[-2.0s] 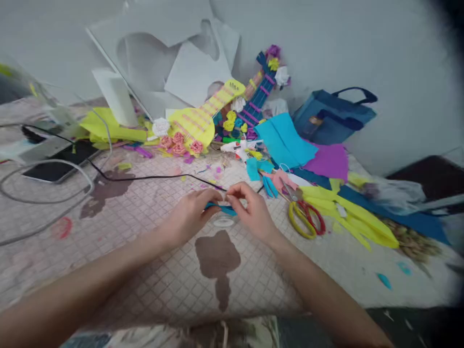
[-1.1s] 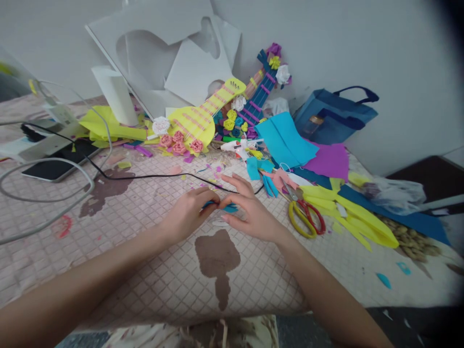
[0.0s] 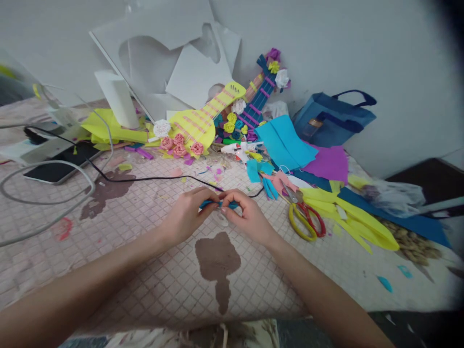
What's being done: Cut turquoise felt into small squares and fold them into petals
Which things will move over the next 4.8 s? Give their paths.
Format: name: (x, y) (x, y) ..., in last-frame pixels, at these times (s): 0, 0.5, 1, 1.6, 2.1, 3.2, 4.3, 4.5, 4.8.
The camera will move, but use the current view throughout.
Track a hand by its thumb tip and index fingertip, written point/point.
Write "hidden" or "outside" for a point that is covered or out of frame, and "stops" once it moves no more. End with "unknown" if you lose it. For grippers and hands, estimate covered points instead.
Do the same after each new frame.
right hand: (224, 209)/(223, 210) (224, 206)/(223, 206) (224, 205)/(224, 208) (224, 205)/(223, 207) (225, 205)/(226, 206) (225, 200)/(225, 193) (223, 208)/(214, 208) (223, 210)/(215, 211) (225, 207)/(216, 207)

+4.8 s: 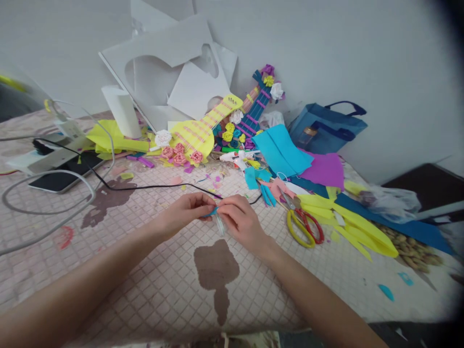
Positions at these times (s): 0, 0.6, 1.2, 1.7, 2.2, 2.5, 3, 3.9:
folded turquoise strip: (214, 212) (218, 210) (217, 212) (217, 215) (218, 214) (215, 199) (212, 193) (210, 202)
clear tape roll: (219, 224) (217, 222) (215, 231) (217, 232) (215, 232) (212, 215) (212, 208) (214, 213)
left hand: (217, 209)/(216, 209) (212, 213)/(219, 212) (213, 213)/(215, 216) (215, 214)/(215, 218) (217, 213)/(211, 219) (210, 199)/(207, 206) (207, 194)/(204, 200) (211, 197)/(206, 207)
right hand: (223, 215)/(215, 215) (225, 212)/(219, 213) (222, 213)/(219, 209) (222, 214)/(219, 209) (222, 213)/(219, 208) (216, 229)/(215, 216) (217, 220)/(215, 215) (225, 212)/(228, 197)

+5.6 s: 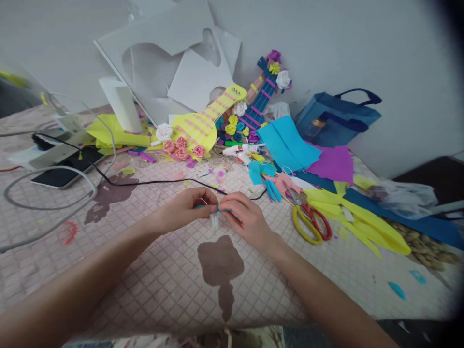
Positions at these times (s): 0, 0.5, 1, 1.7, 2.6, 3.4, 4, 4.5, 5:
folded turquoise strip: (217, 211) (217, 207) (223, 208) (220, 194) (221, 192) (215, 185) (209, 179) (211, 179) (213, 184)
clear tape roll: (215, 221) (215, 219) (220, 220) (221, 207) (219, 208) (214, 198) (204, 194) stops
red and yellow scissors: (307, 217) (307, 217) (307, 217) (307, 217) (307, 217) (305, 211) (308, 211) (267, 224) (252, 215)
left hand: (218, 210)/(217, 207) (213, 208)/(217, 207) (217, 212)/(218, 211) (211, 197)/(215, 198) (209, 195)/(212, 196) (205, 187)/(209, 184) (202, 182)/(204, 181) (202, 182)/(207, 180) (203, 186)/(209, 183)
right hand: (226, 212)/(218, 212) (227, 210)/(221, 208) (226, 211)/(221, 210) (215, 211)/(218, 214) (213, 213)/(218, 214) (302, 217)/(309, 215) (305, 211)/(312, 216) (268, 231)/(268, 212) (252, 221)/(256, 205)

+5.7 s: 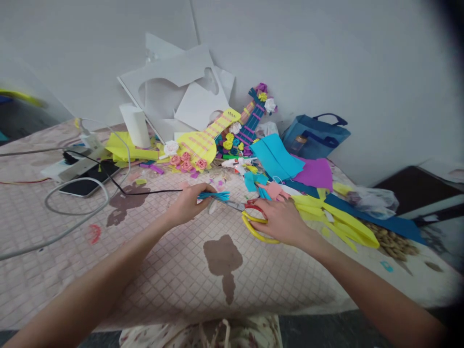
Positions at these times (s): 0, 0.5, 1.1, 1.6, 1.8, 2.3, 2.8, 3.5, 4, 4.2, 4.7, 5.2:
folded turquoise strip: (215, 196) (215, 199) (214, 200) (218, 201) (218, 199) (216, 199) (211, 193) (204, 187) (206, 192) (206, 192) (207, 195) (210, 185)
clear tape roll: (212, 207) (215, 213) (215, 213) (220, 214) (224, 212) (227, 210) (225, 206) (288, 188) (279, 192) stops
red and yellow scissors: (249, 213) (249, 214) (261, 213) (270, 216) stops
left hand: (210, 198)/(217, 194) (212, 203)/(217, 199) (212, 201)/(214, 197) (217, 202)/(218, 197) (219, 201)/(219, 197) (220, 203)/(217, 196) (220, 198)/(219, 199) (218, 201)/(218, 202) (205, 186)/(203, 184) (195, 182)/(194, 179) (201, 195)/(210, 191) (211, 189)/(208, 190)
right hand: (250, 220)/(252, 207) (251, 222)/(252, 209) (264, 219)/(266, 211) (221, 209)/(222, 212) (225, 206)/(226, 209) (228, 207)/(226, 206) (233, 207)/(231, 205) (291, 180)/(291, 184) (288, 185)/(285, 186) (290, 183)/(287, 182) (256, 195)/(249, 193) (248, 199)/(242, 197)

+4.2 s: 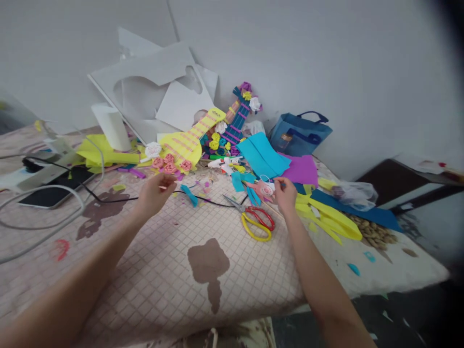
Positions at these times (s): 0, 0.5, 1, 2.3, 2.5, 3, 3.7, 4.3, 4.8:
folded turquoise strip: (189, 195) (191, 199) (190, 189) (207, 212) (208, 214) (208, 216) (208, 219) (205, 216) (203, 211)
left hand: (176, 186)/(176, 182) (185, 199)/(194, 193) (193, 192)/(190, 193) (208, 210)/(205, 218) (209, 213)/(207, 219) (208, 216)/(210, 219) (212, 217)/(207, 224) (209, 215)/(202, 221) (207, 211)/(201, 216)
right hand: (276, 181)/(273, 180) (240, 196)/(233, 194) (232, 200)/(226, 199) (212, 211)/(214, 218) (214, 211)/(213, 218) (214, 215)/(212, 203) (211, 213)/(215, 214) (222, 209)/(221, 206) (250, 222)/(251, 214)

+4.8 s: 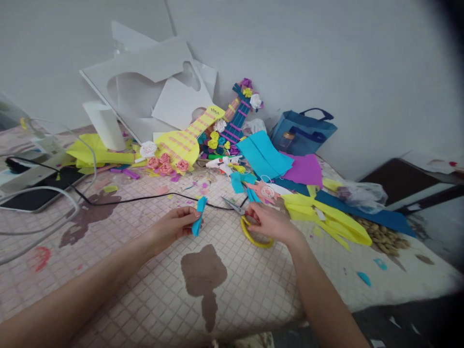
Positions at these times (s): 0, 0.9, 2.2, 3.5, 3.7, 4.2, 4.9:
folded turquoise strip: (199, 216) (199, 215) (200, 217) (200, 233) (204, 231) (205, 226) (201, 219)
red and yellow scissors: (249, 220) (259, 208) stops
left hand: (203, 215)/(198, 220) (203, 214)/(198, 219) (204, 216)/(198, 222) (210, 236)/(201, 222) (211, 233)/(205, 226) (210, 231)/(203, 233) (204, 217)/(202, 220)
right hand: (251, 226)/(251, 218) (260, 210)/(265, 204) (257, 197)/(258, 196) (200, 227)/(206, 225) (204, 220)/(210, 222) (210, 212)/(212, 216) (213, 212)/(217, 205)

